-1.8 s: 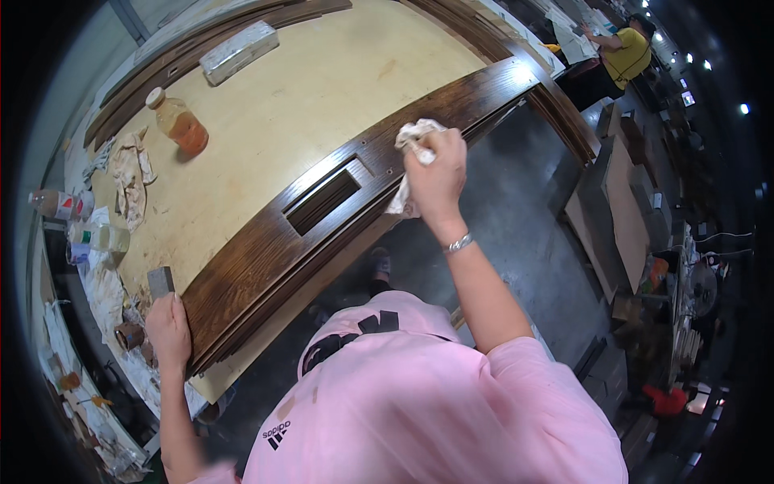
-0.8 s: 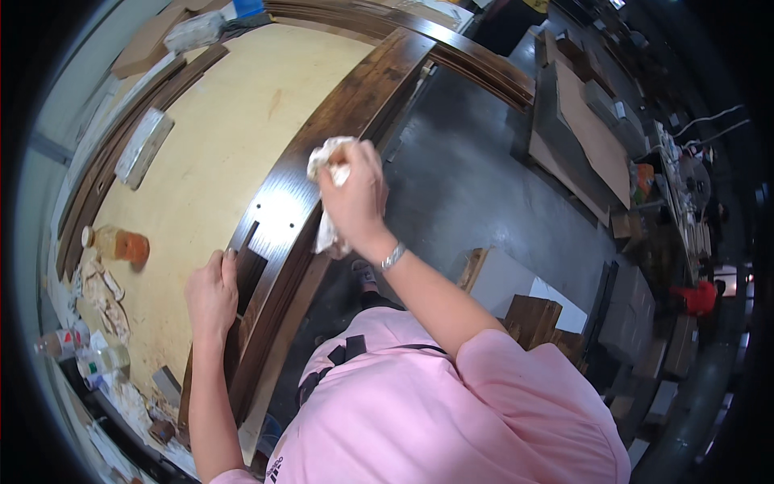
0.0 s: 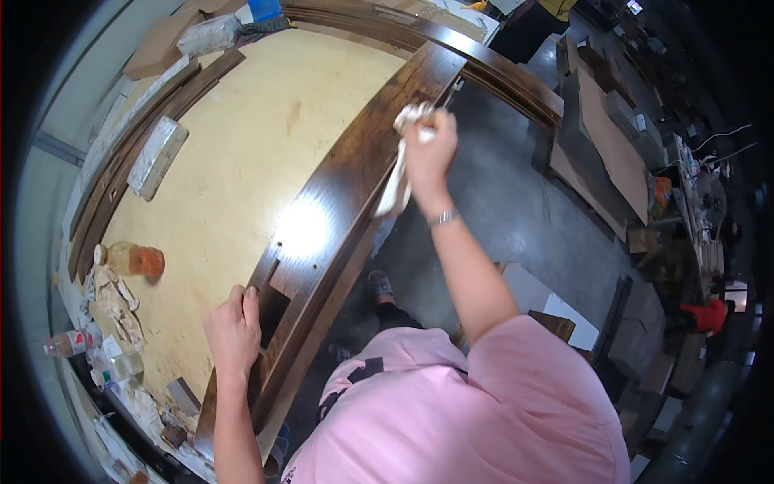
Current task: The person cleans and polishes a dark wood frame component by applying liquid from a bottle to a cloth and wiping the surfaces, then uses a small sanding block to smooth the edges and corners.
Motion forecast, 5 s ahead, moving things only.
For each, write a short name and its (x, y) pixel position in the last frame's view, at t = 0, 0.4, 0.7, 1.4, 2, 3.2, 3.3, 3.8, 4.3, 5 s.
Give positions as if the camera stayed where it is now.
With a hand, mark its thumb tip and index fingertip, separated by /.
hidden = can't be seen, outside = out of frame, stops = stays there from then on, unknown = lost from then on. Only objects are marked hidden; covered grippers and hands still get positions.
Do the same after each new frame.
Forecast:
stained white wiping cloth: (406, 145) (456, 87) (448, 91) (456, 78) (398, 157) (263, 346) (254, 364) (269, 361) (248, 408) (212, 435)
dark wood board with rectangular cutout: (287, 290) (290, 275) (287, 273) (288, 268) (283, 276) (243, 340) (243, 340) (273, 312) (276, 308) (278, 299)
left hand: (249, 288)/(245, 308) (247, 294)/(243, 313) (249, 296)/(244, 312) (250, 294)/(245, 311) (247, 293)/(244, 313) (291, 357)/(251, 322) (266, 383)/(228, 351) (301, 356)/(282, 355) (249, 409)/(257, 409) (209, 431)/(202, 426)
right hand: (411, 124)/(423, 128) (459, 57)/(470, 62) (446, 73)/(457, 76) (456, 59)/(467, 62) (399, 134)/(411, 133) (275, 375)/(252, 330) (288, 362)/(249, 315) (321, 294)/(252, 278) (314, 286)/(252, 272) (316, 282)/(254, 267)

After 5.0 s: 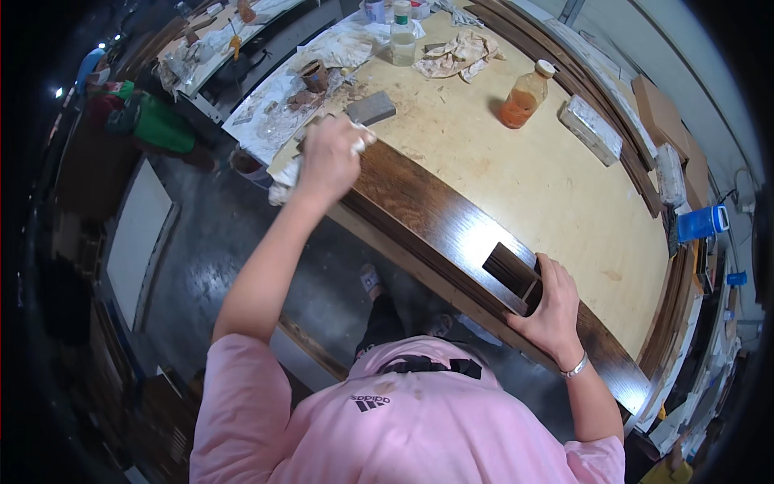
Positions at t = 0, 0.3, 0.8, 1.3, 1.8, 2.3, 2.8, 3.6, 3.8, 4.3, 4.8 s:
stained white wiping cloth: (345, 140) (350, 148) (458, 247) (470, 262) (306, 88) (448, 204) (544, 268) (539, 264) stops
dark wood board with rectangular cutout: (518, 278) (514, 275) (517, 276) (517, 274) (514, 267) (459, 228) (517, 266) (509, 264) stops
thin metal scraper blade: hidden hidden hidden hidden hidden (277, 136) (320, 151) hidden hidden hidden hidden
left hand: (351, 139)/(357, 132) (350, 149)/(360, 147) (453, 265)/(469, 262) (461, 273)/(475, 268) (315, 68)/(313, 55) (394, 143)/(412, 114) (315, 160)/(314, 152) (314, 165)/(314, 155) (316, 165)/(314, 157) (315, 171)/(314, 158) (368, 155)/(379, 151)
right hand: (516, 309)/(541, 256) (514, 308)/(539, 256) (514, 307)/(540, 255) (513, 303)/(538, 253) (505, 308)/(536, 250) (483, 210)/(508, 177) (550, 272)/(561, 253) (546, 268)/(558, 253) (545, 268)/(556, 252) stops

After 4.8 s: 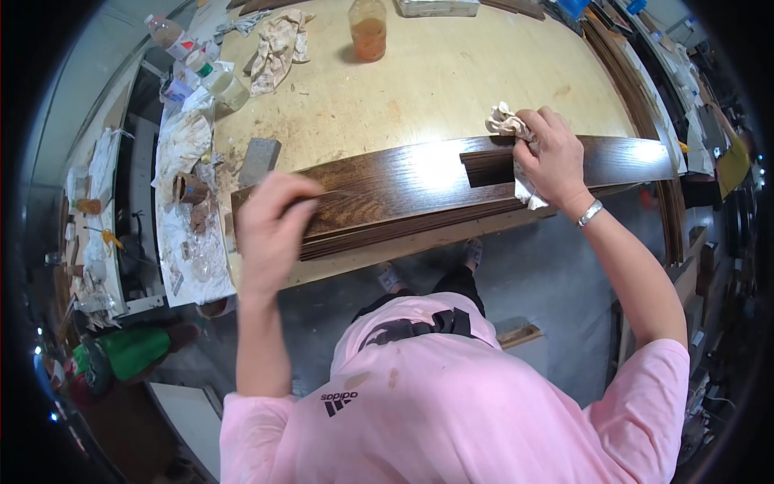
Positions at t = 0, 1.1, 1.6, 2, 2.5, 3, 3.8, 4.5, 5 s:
stained white wiping cloth: (514, 139) (502, 145) (493, 139) (582, 141) (606, 145) (607, 145) (605, 144) (614, 146) (524, 156)
dark wood board with rectangular cutout: (496, 167) (487, 168) (487, 167) (513, 168) (517, 166) (515, 162) (499, 164) (480, 170) (481, 176)
thin metal scraper blade: hidden (396, 217) (420, 186) (559, 163) (578, 161) (606, 161) (593, 177) (327, 151) (326, 150)
left hand: (305, 201)/(311, 189) (357, 223)/(377, 212) (376, 187)/(385, 175) (534, 163)/(546, 153) (555, 155)/(561, 150) (589, 154)/(594, 151) (569, 172)/(582, 173) (316, 119)/(316, 108) (334, 139)/(322, 139)
right hand: (522, 139)/(520, 121) (513, 141)/(509, 120) (507, 143)/(506, 128) (595, 113)/(592, 100) (617, 128)/(618, 122) (618, 127)/(619, 120) (619, 128)/(619, 116) (622, 130)/(624, 118) (532, 139)/(524, 129)

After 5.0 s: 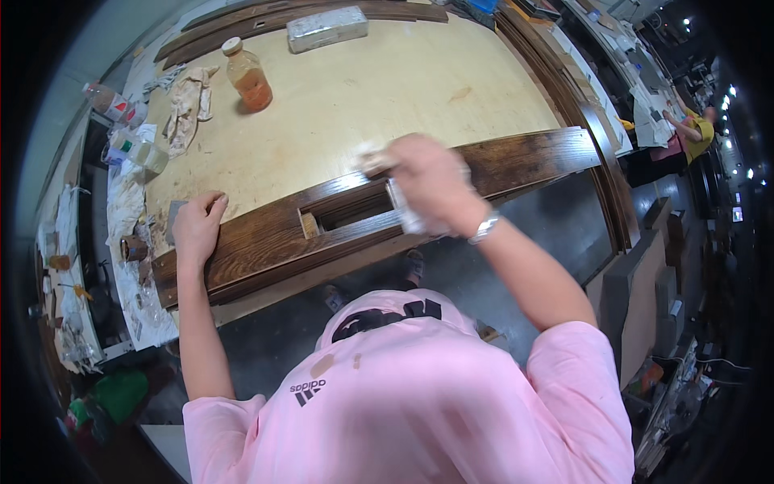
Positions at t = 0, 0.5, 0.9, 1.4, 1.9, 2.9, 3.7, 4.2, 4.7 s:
stained white wiping cloth: (393, 184) (453, 154) (571, 135) (564, 130) (367, 170) (191, 250) (152, 273) (142, 305) (167, 266)
dark wood board with rectangular cutout: (366, 206) (352, 210) (371, 201) (367, 199) (337, 208) (236, 248) (236, 248) (236, 248) (255, 237)
thin metal scraper blade: (219, 209) (219, 209) (218, 209) (214, 212) (211, 214) (204, 219) stops
small thin sanding block: hidden hidden hidden hidden hidden (149, 259) (186, 223) (274, 190) (377, 148)
left hand: (223, 198)/(219, 197) (216, 203)/(213, 204) (213, 202)/(211, 203) (210, 206)/(207, 208) (230, 192)/(228, 196) (159, 279)/(148, 269) (143, 289)/(130, 281) (132, 326)/(125, 320) (148, 284)/(140, 256)
right hand: (399, 165)/(391, 156) (465, 151)/(455, 137) (577, 131)/(578, 125) (574, 121)/(573, 117) (376, 180)/(364, 158) (204, 269)/(186, 239) (189, 237)/(192, 220) (273, 194)/(283, 190) (378, 155)/(392, 155)

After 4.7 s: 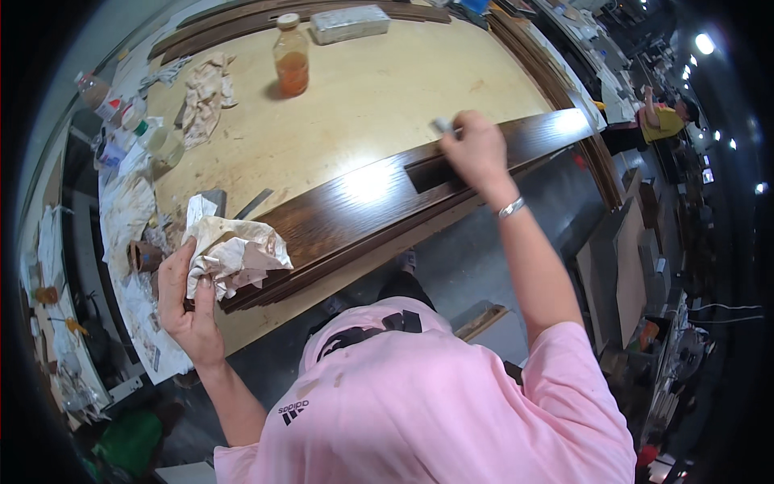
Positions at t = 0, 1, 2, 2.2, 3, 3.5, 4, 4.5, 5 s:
stained white wiping cloth: (232, 252) (330, 197) (302, 206) (306, 205) (379, 180) (394, 172) (387, 181) (448, 115) (554, 116)
dark wood board with rectangular cutout: (438, 173) (446, 164) (402, 182) (403, 185) (442, 172) (439, 175) (439, 175) (439, 175) (447, 171)
small thin sanding block: (443, 127) (568, 105) (573, 149) (544, 162) (459, 196) (436, 161) (171, 235) hidden hidden
left hand: (204, 278)/(190, 242) (314, 193)/(314, 169) (283, 197)/(278, 174) (289, 196)/(284, 172) (354, 174)/(350, 150) (382, 191)/(383, 149) (182, 242)/(170, 246) (172, 276)/(166, 267) (256, 217)/(248, 223)
right hand: (446, 133)/(456, 133) (567, 105)/(570, 108) (570, 154)/(576, 149) (543, 170)/(551, 166) (469, 208)/(478, 198) (440, 175)/(435, 149) (426, 192)/(417, 157) (484, 122)/(477, 107) (556, 130)/(558, 121)

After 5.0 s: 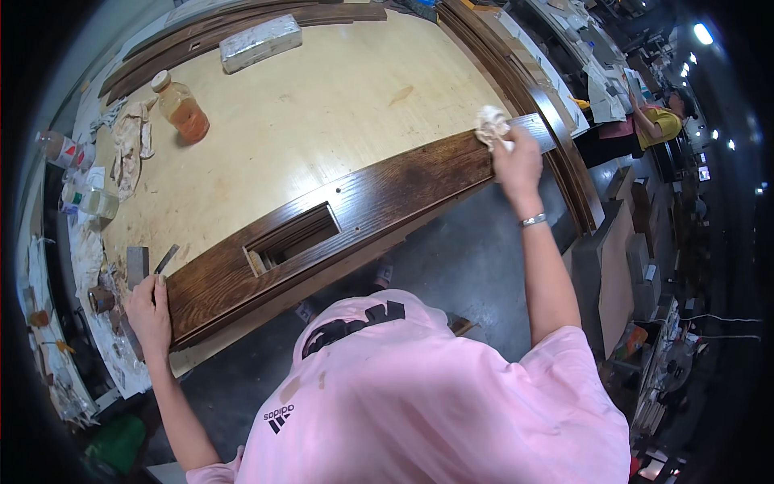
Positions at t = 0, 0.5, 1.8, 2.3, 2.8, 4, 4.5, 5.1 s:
stained white wiping cloth: (492, 127) (489, 140) (503, 137) (475, 141) (308, 168) (179, 192) (169, 196) (190, 212)
left hand: (157, 280)/(156, 282) (154, 279)/(154, 280) (152, 279)/(151, 279) (151, 275)/(151, 273) (288, 197)/(274, 180) (115, 182)/(127, 177) (175, 198)/(157, 165) (184, 218)/(183, 210)
right hand: (494, 146)/(499, 133) (495, 151)/(497, 139) (487, 158)/(504, 133) (471, 168)/(478, 135) (340, 125)/(301, 131) (211, 182)/(201, 159) (162, 156)/(162, 175) (188, 123)/(190, 92)

